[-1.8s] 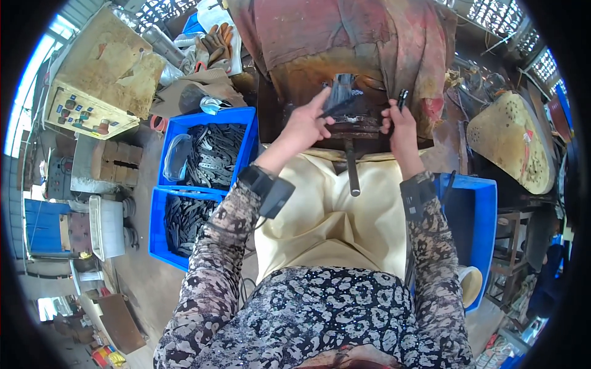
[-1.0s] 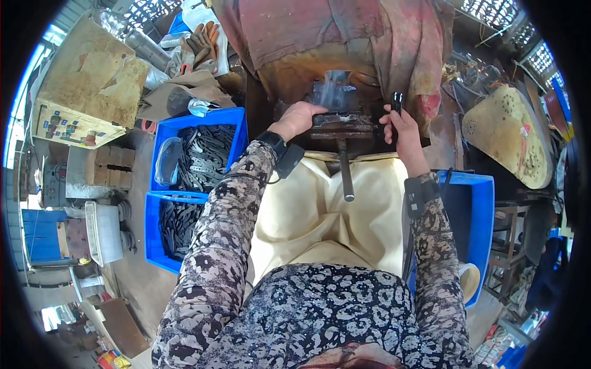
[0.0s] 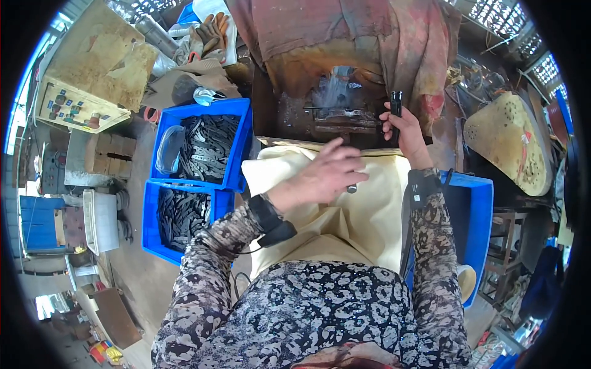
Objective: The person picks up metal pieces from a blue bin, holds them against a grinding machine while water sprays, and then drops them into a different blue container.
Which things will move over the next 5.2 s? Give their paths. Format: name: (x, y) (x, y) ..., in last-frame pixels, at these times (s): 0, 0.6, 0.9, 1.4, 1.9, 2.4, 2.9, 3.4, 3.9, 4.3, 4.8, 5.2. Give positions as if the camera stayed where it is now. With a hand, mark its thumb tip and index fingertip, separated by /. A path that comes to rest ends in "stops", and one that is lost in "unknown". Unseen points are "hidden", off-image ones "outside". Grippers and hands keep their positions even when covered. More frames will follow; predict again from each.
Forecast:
hinged metal grinding jig with lever handle: (344, 130) (353, 89) (351, 69) (353, 67) (342, 71) stops
pair of dark metal blades: (395, 106) (401, 105) (400, 105) (401, 106) (408, 100) (412, 97) (408, 96) (404, 98) (382, 103) (384, 109) (384, 103) (384, 101)
dark metal blade: hidden hidden hidden hidden hidden hidden hidden (181, 221) (178, 225) (216, 147) (301, 104) (301, 101)
left hand: (342, 175)/(361, 169) (360, 65)/(355, 46) (354, 36)/(342, 21) (354, 31)/(340, 17) (214, 112)/(216, 95) (183, 225)/(184, 222) (189, 223)/(187, 221) (185, 226)/(185, 224) (183, 221)/(183, 218) (216, 157)/(216, 138) (296, 116)/(309, 107) (295, 116)/(300, 113)
right hand: (391, 115)/(387, 104) (395, 112)/(392, 105) (393, 112)/(391, 106) (394, 114)/(392, 107) (402, 109)/(400, 103) (403, 105)/(400, 101) (403, 105)/(401, 100) (399, 106)/(396, 104) (383, 115)/(382, 114) (383, 123)/(381, 120) (381, 118)/(378, 114) (377, 110)/(379, 113)

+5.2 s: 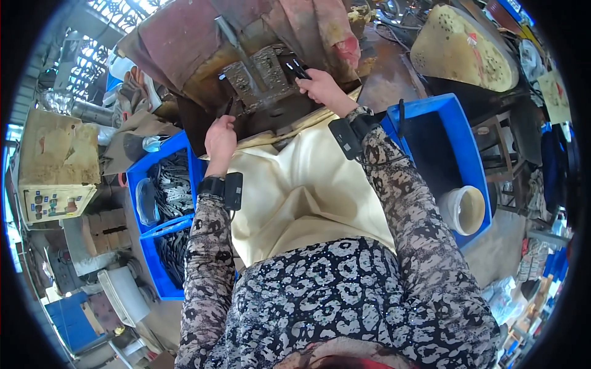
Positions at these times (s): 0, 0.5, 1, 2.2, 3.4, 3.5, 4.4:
pair of dark metal blades: (299, 71) (304, 70) (304, 68) (405, 113) hidden hidden hidden
right hand: (296, 82)/(300, 84) (303, 85)/(304, 78) (308, 78)/(304, 76) (405, 115)/(407, 114) (399, 114)/(405, 119) (398, 114)/(406, 120) (261, 8)/(275, 8)

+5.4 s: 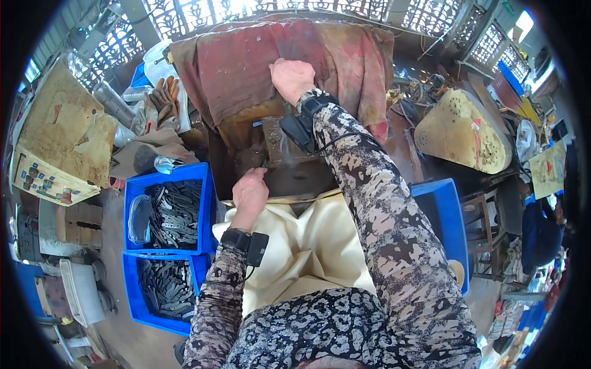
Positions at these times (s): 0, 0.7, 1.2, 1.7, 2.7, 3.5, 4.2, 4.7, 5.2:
hinged metal grinding jig with lever handle: (284, 120) (284, 119) hidden hidden (285, 119) (284, 120) (286, 126) (294, 167) (304, 186)
dark metal blade: (262, 166) (263, 165) (263, 164) (263, 164) (263, 165) (263, 166) (262, 167) (251, 146) hidden
left hand: (260, 179)/(264, 172) (261, 179)/(266, 172) (262, 176)/(265, 171) (261, 176)/(265, 170) (263, 177)/(266, 172) (265, 177)/(266, 173) (265, 180)/(268, 178) (254, 166)/(256, 153) (262, 168)/(264, 169)

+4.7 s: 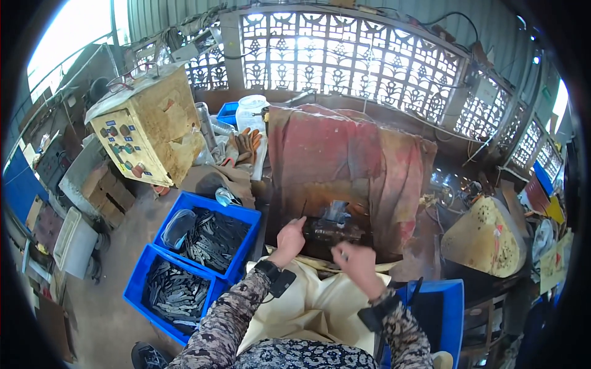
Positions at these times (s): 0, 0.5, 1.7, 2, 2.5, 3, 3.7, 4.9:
hinged metal grinding jig with lever handle: (334, 236) (337, 253) (336, 255) (336, 255) (336, 255) (336, 255) (341, 218) (342, 204)
dark metal blade: hidden hidden (383, 238) (364, 280) (350, 286) (350, 284) (387, 276) (378, 276)
dark metal blade: (303, 212) hidden (318, 221) (321, 230) (327, 234) (327, 234) hidden hidden
left hand: (300, 229)/(305, 220) (303, 234)/(305, 235) (308, 230)/(316, 219) (309, 229)/(319, 226) (309, 232)/(324, 231) (320, 265)/(338, 256) (351, 198)/(351, 183) (250, 228)/(251, 224)
right hand: (334, 251)/(341, 253) (324, 292)/(330, 288) (374, 244)/(371, 243) (359, 280)/(359, 279) (350, 288)/(351, 285) (350, 287)/(351, 284) (379, 277)/(375, 277) (372, 277)/(369, 280)

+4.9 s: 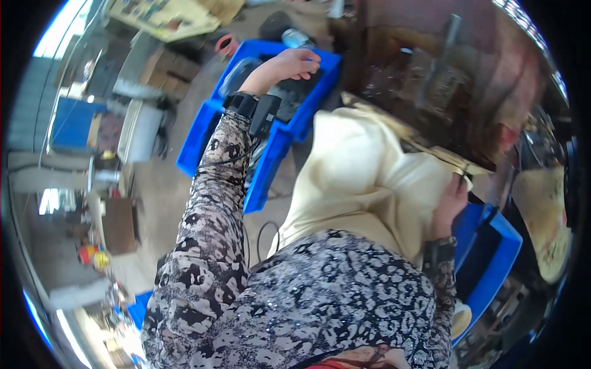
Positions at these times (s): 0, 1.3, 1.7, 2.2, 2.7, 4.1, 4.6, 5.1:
dark metal blade: (462, 178) (461, 167) (458, 164) (460, 165) (458, 169) (447, 170) (445, 168) (443, 166)
dark metal blade: hidden hidden hidden hidden (250, 130) (310, 57) (392, 80) (391, 83)
left hand: (317, 67)/(319, 64) (251, 155)/(252, 154) (262, 170)/(259, 165) (251, 164)/(252, 162) (255, 133)/(255, 129) (312, 61)/(315, 53) (378, 88)/(380, 81) (378, 89)/(379, 84)
right hand: (455, 176)/(451, 179) (453, 166)/(451, 166) (451, 164)/(450, 166) (453, 163)/(453, 165) (452, 166)/(452, 167) (444, 171)/(444, 175) stops

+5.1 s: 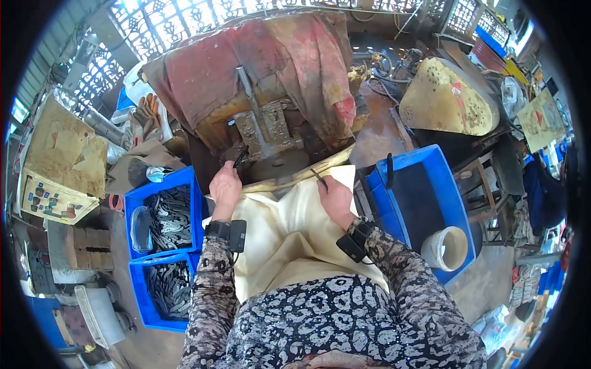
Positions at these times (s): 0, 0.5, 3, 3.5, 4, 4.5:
dark metal blade: (319, 178) (319, 178) (320, 178) (321, 160) (231, 63) (228, 68)
right hand: (319, 184)/(324, 184) (320, 184)/(324, 184) (320, 184)/(324, 184) (318, 162)/(322, 161) (235, 69)/(245, 66) (232, 73)/(241, 70)

